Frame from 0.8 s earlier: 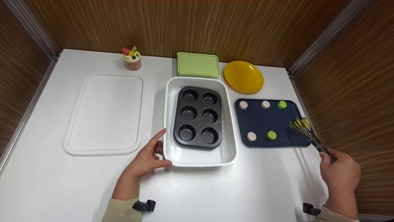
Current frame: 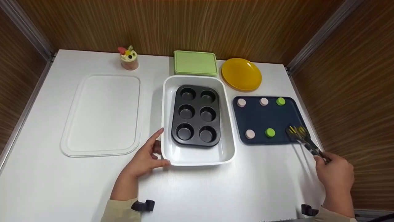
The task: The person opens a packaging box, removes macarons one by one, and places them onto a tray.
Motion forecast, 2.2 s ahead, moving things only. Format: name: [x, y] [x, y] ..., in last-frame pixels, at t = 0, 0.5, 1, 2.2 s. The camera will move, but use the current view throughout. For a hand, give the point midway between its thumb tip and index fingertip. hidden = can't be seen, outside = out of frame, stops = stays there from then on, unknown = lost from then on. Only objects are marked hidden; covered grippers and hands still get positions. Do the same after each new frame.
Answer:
metal tongs: [308, 143] [309, 138] [315, 138] [309, 140]
right hand: [324, 153] [322, 148] [325, 148] [314, 154]

